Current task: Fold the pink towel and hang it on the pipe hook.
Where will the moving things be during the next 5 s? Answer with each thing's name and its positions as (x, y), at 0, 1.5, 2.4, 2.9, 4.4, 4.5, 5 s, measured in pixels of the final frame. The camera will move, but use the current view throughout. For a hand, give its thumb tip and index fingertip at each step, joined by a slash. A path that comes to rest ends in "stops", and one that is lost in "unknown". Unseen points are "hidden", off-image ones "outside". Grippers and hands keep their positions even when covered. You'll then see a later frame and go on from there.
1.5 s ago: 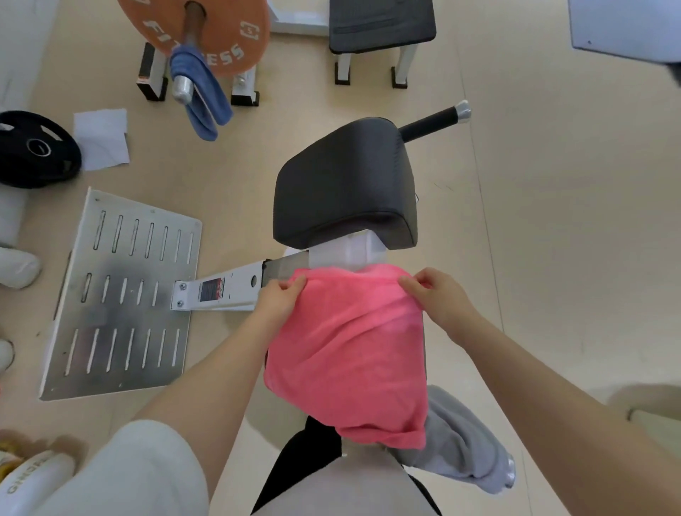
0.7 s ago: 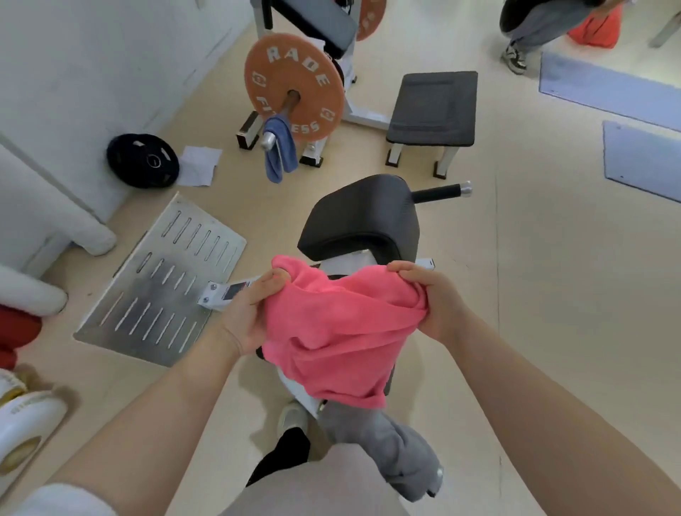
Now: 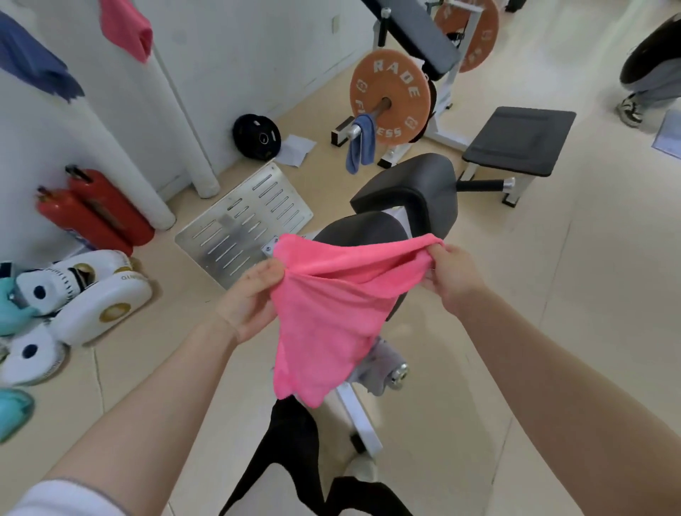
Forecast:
pink towel: (335, 305) (349, 248) (336, 230) (340, 229) (359, 256) stops
left hand: (288, 275)/(281, 278) (304, 206)/(291, 212) (303, 198)/(296, 194) (296, 183)/(286, 187) (299, 227)/(299, 229) (307, 248)/(309, 264) (352, 300)/(344, 299)
right hand: (427, 247)/(421, 253) (410, 205)/(400, 203) (309, 191)/(310, 191) (330, 202)/(346, 203) (399, 182)/(400, 175) (408, 214)/(401, 209) (423, 300)/(403, 287)

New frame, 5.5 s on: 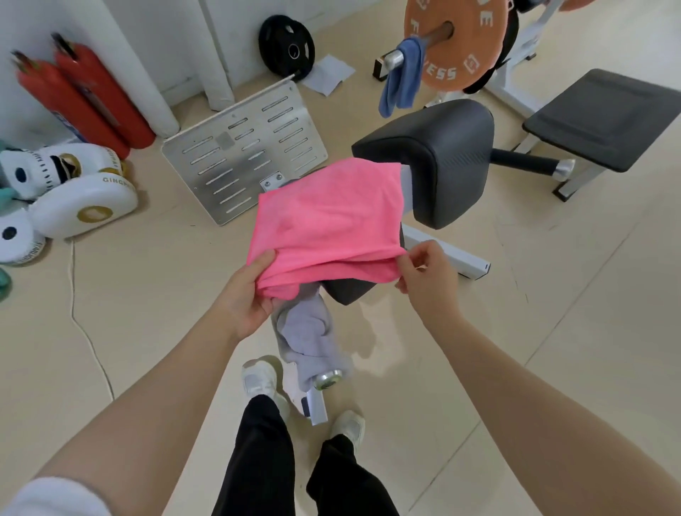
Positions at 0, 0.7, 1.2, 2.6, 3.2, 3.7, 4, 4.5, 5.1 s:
pink towel: (332, 227) (335, 242) (342, 246) (319, 224) (325, 226) (336, 215) (341, 205) (271, 185) (57, 133)
left hand: (274, 250)/(285, 252) (275, 290)/(273, 286) (254, 295)/(250, 301) (276, 283)/(272, 278) (277, 282)/(277, 271) (279, 250)/(279, 241) (256, 213)/(260, 205) (114, 160)/(105, 155) (33, 111)/(20, 99)
right hand: (402, 257)/(408, 262) (434, 290)/(435, 280) (455, 301)/(451, 291) (316, 257)/(317, 264) (291, 291)/(289, 291) (288, 287)/(310, 257) (315, 250)/(325, 253) (344, 212)/(343, 212) (198, 140)/(194, 141)

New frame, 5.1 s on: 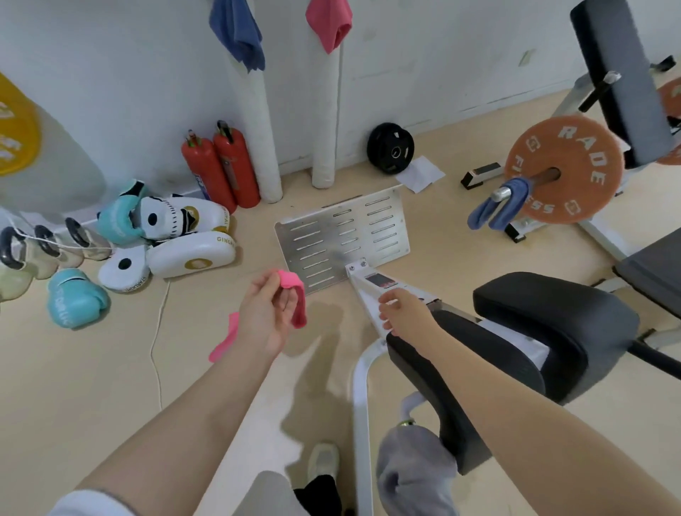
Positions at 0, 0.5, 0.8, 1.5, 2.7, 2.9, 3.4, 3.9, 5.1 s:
pink towel: (292, 298) (330, 296) (346, 295) (381, 336) (365, 325) (357, 327) (356, 332) (353, 316) (422, 350)
left hand: (277, 275)/(277, 271) (296, 253)/(297, 244) (328, 255)/(338, 246) (358, 290)/(366, 280) (335, 264)/(346, 263) (303, 265)/(311, 266) (266, 269)/(271, 261) (267, 273)/(278, 275) (431, 311)/(437, 307)
right hand: (384, 307)/(379, 305) (340, 290)/(345, 288) (347, 284)/(362, 280) (386, 285)/(380, 277) (413, 319)/(403, 319) (432, 330)/(417, 327) (414, 316)/(412, 316) (431, 301)/(433, 317) (413, 299)/(429, 315)

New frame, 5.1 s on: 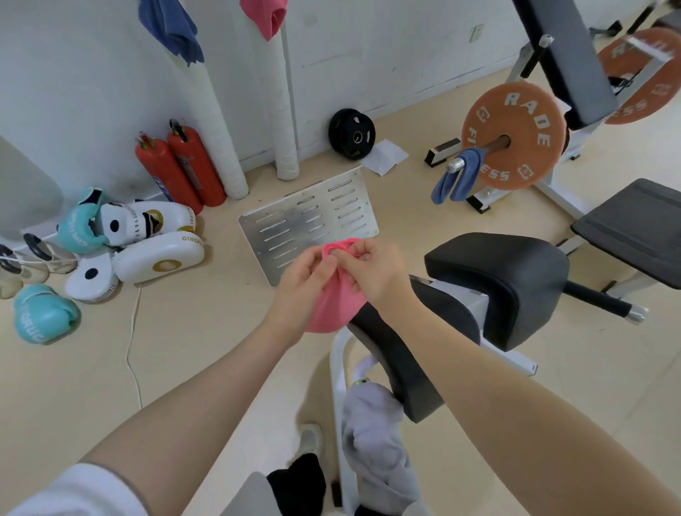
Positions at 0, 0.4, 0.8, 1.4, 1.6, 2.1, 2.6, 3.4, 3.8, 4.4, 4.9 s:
pink towel: (336, 296) (359, 305) (404, 333) (375, 303) (382, 242) (453, 327) (449, 351) (423, 348) (428, 342) (419, 346) (424, 346)
left hand: (339, 258)/(345, 253) (322, 255)/(342, 250) (356, 294)/(373, 286) (324, 241)/(337, 239) (332, 197)/(347, 193) (426, 342)/(437, 354) (432, 361)/(447, 360) (393, 320)/(382, 320) (374, 305)/(378, 322) (371, 304)/(362, 302) (411, 347)/(395, 358)
right hand: (328, 251)/(341, 263) (401, 293)/(407, 285) (442, 283)/(471, 314) (409, 245)/(411, 230) (425, 194)/(422, 178) (494, 325)/(498, 326) (496, 352)/(479, 348) (396, 302)/(399, 302) (379, 312)/(382, 320) (392, 332)/(405, 288) (422, 308)/(422, 289)

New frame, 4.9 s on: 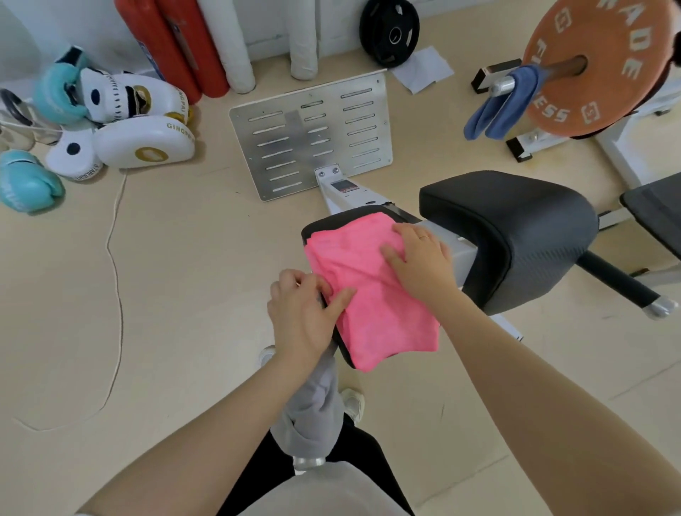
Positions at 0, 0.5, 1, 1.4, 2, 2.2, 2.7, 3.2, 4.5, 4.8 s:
pink towel: (372, 289) (372, 295) (374, 292) (370, 290) (356, 280) (355, 279) (359, 283) (364, 277) (380, 312) (388, 321)
left hand: (353, 287)/(331, 296) (335, 313)/(321, 311) (327, 241)/(318, 241) (316, 229)/(318, 237) (312, 224)/(317, 224) (304, 217)/(316, 218) (315, 208)/(325, 209) (305, 216)/(311, 213) (366, 349)/(371, 346) (387, 387)/(373, 361)
right hand: (384, 244)/(395, 224) (391, 239)/(395, 221) (377, 253)/(375, 231) (329, 235)/(317, 233) (314, 221)/(312, 215) (318, 214)/(313, 212) (308, 211)/(310, 207) (365, 215)/(375, 219) (438, 322)/(434, 330) (448, 354)/(454, 343)

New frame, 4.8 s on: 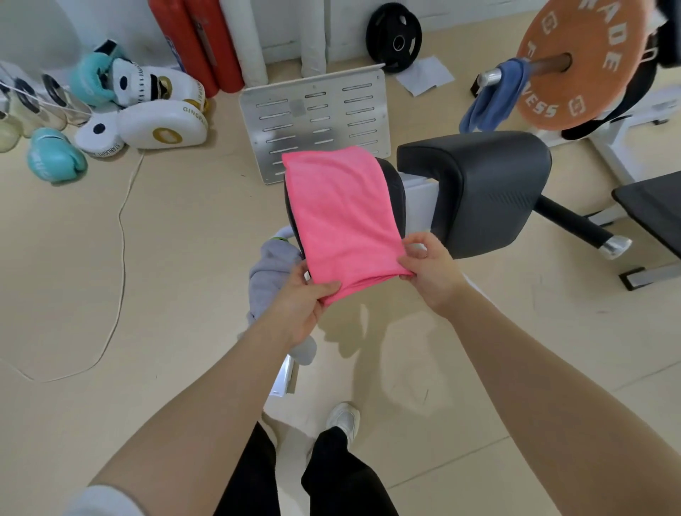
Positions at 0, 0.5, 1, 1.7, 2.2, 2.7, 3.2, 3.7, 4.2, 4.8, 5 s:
pink towel: (343, 221) (348, 227) (341, 194) (331, 161) (337, 168) (313, 147) (50, 46) outside outside outside outside
left hand: (339, 282)/(327, 256) (325, 273)/(311, 221) (314, 260)/(327, 246) (300, 161)/(282, 170) (335, 175)/(339, 156) (297, 150)/(301, 122) outside outside outside outside outside
right hand: (399, 260)/(402, 245) (409, 293)/(385, 274) (391, 191)/(380, 185) (371, 117)/(371, 127) (393, 165)/(397, 177) (336, 130)/(342, 131) outside outside outside outside outside

